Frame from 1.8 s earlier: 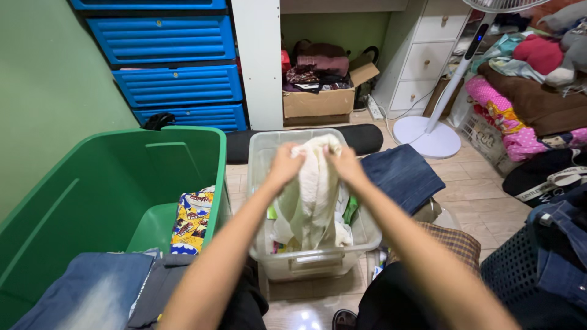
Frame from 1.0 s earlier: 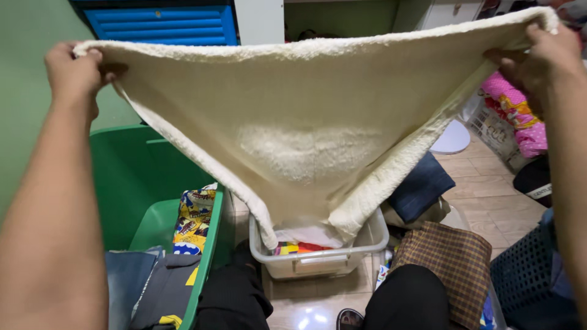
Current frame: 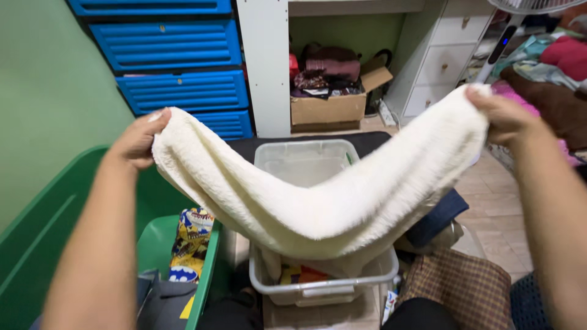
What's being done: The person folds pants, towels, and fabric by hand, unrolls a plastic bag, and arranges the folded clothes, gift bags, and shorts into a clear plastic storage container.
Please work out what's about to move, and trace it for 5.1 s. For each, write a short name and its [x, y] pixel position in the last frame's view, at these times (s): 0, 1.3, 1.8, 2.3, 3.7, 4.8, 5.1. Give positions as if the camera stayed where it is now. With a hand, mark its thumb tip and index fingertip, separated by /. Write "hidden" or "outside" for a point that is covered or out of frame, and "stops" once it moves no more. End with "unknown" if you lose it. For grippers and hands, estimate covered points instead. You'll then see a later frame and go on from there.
cream towel: [316, 215] [312, 197] [351, 175] [328, 125] [341, 183] outside [350, 314]
left hand: [169, 113]/[179, 118] [322, 134]/[314, 124] [272, 192]/[263, 175] [253, 32]/[229, 10] [227, 133]/[228, 105] [239, 308]/[264, 288] [248, 274]/[279, 281]
right hand: [470, 92]/[457, 101] [333, 140]/[324, 128] [411, 87]/[404, 78] [475, 39]/[463, 20] [504, 106]/[501, 71] [498, 279]/[458, 268] [448, 277]/[412, 281]

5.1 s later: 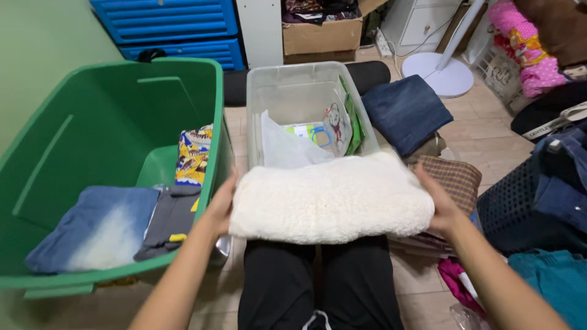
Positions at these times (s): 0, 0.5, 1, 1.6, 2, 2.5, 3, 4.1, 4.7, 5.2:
cream towel: [330, 202] [328, 200] [319, 73] [314, 98] [315, 81] [327, 209] [330, 213] [340, 106] [348, 109] [338, 94]
left hand: [239, 170]/[268, 179] [247, 219]/[249, 204] outside [213, 17]/[218, 15] [214, 17]/[219, 16] [242, 234]/[245, 220] [236, 262]/[246, 224] [337, 58]/[314, 53] [350, 94]/[346, 29] [345, 66]/[340, 25]
right hand: [418, 167]/[387, 176] [410, 186]/[404, 181] outside [406, 28]/[395, 24] [418, 13]/[406, 12] [408, 229]/[402, 224] [406, 240]/[404, 212] [372, 36]/[382, 41] [367, 49]/[361, 48] [340, 111]/[349, 84]

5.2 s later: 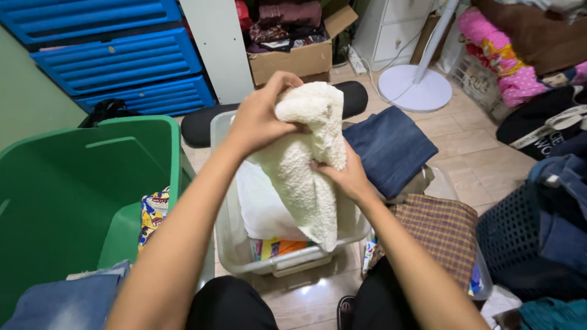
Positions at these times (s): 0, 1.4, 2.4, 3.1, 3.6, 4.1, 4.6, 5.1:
cream towel: [307, 156] [346, 160] [273, 168] [238, 195] [315, 150] [381, 113] [346, 104] [302, 132]
white plastic bag: [264, 204] [276, 188] [181, 195] [156, 230] [215, 208] [224, 213] [224, 169] [231, 154]
left hand: [310, 129]/[297, 80] [255, 166]/[247, 160] [111, 260]/[86, 235] [197, 138]/[182, 138] [220, 153]/[221, 128] [277, 178]/[288, 133] [292, 110]/[294, 54] [259, 91]/[286, 55]
right hand: [313, 170]/[320, 134] [359, 156]/[367, 144] [286, 166]/[292, 149] [254, 201]/[252, 175] [325, 152]/[336, 137] [405, 130]/[388, 115] [364, 139]/[357, 120] [328, 161]/[326, 145]

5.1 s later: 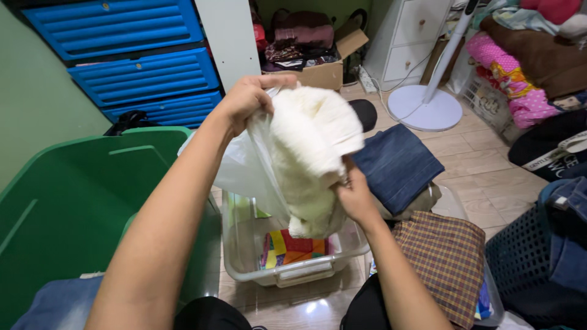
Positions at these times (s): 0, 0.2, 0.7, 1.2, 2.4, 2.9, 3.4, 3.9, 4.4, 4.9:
cream towel: [312, 151] [300, 169] [297, 161] [337, 135] [351, 139] [372, 152] [332, 139] [275, 211] [250, 178] [258, 181]
white plastic bag: [243, 170] [245, 183] [305, 162] [341, 159] [349, 168] [367, 201] [348, 168] [312, 207] [261, 178] [262, 170]
left hand: [272, 112]/[299, 80] [284, 117]/[305, 95] [409, 215]/[437, 209] [309, 212]/[310, 185] [289, 190]/[285, 172] [314, 311]/[332, 284] [263, 193]/[230, 146] [239, 212]/[249, 194] [221, 196]/[226, 180] [229, 234]/[234, 216]
right hand: [337, 180]/[335, 164] [326, 192]/[321, 163] [311, 201]/[308, 186] [354, 173]/[351, 159] [351, 175]/[345, 165] [359, 176]/[353, 168] [357, 179]/[349, 173] [377, 172]/[367, 171] [379, 162]/[361, 197] [353, 144]/[337, 145]

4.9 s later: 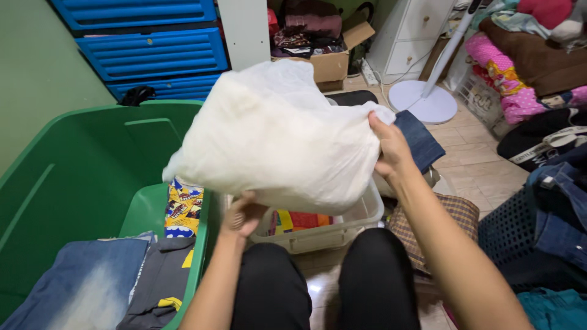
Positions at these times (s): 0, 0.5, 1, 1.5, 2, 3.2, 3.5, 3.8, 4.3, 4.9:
cream towel: [280, 147] [313, 186] [345, 249] [356, 292] [334, 266] [419, 198] [513, 260] outside outside outside
white plastic bag: [284, 138] [318, 172] [344, 228] [359, 256] [316, 234] [418, 189] [511, 255] outside outside outside
left hand: [253, 194]/[254, 181] [202, 170]/[236, 159] [244, 191]/[252, 181] [265, 274]/[256, 247] [240, 224]/[242, 232] [313, 201]/[290, 171] [424, 192]/[465, 212] [464, 300]/[477, 322] outside/[460, 326] [279, 164]/[275, 159]
right hand: [368, 115]/[352, 117] [410, 136]/[389, 129] [444, 221]/[414, 186] [439, 251]/[427, 219] [382, 204]/[374, 176] [413, 211]/[407, 183] [536, 266]/[507, 251] outside outside [359, 201]/[353, 197]

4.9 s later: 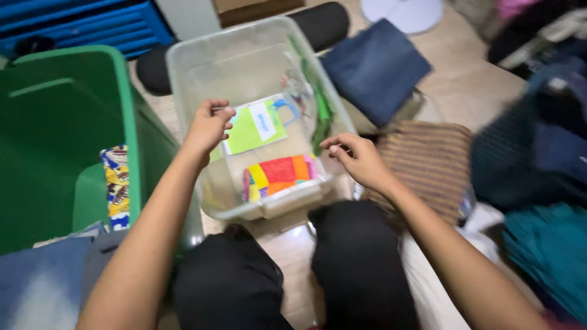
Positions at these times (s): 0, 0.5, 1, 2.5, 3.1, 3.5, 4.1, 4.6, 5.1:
colorful patchwork fabric bundle: [280, 177] [280, 177] [270, 186] [236, 88] [211, 81] [200, 86] [233, 71] [237, 64] [230, 60]
left hand: [230, 113]/[226, 106] [233, 116]/[230, 110] [243, 115]/[237, 109] [221, 92]/[232, 90] [212, 103]/[222, 98] [194, 109]/[204, 102] [203, 72]/[222, 76] [211, 83]/[221, 76] [190, 81]/[204, 73]
right hand: [331, 148]/[324, 144] [288, 163]/[283, 158] [285, 187]/[281, 168] [284, 85]/[283, 83] [220, 128]/[219, 95] [224, 127]/[207, 90] [274, 65]/[265, 69] [281, 69]/[276, 64] [284, 75]/[281, 56]

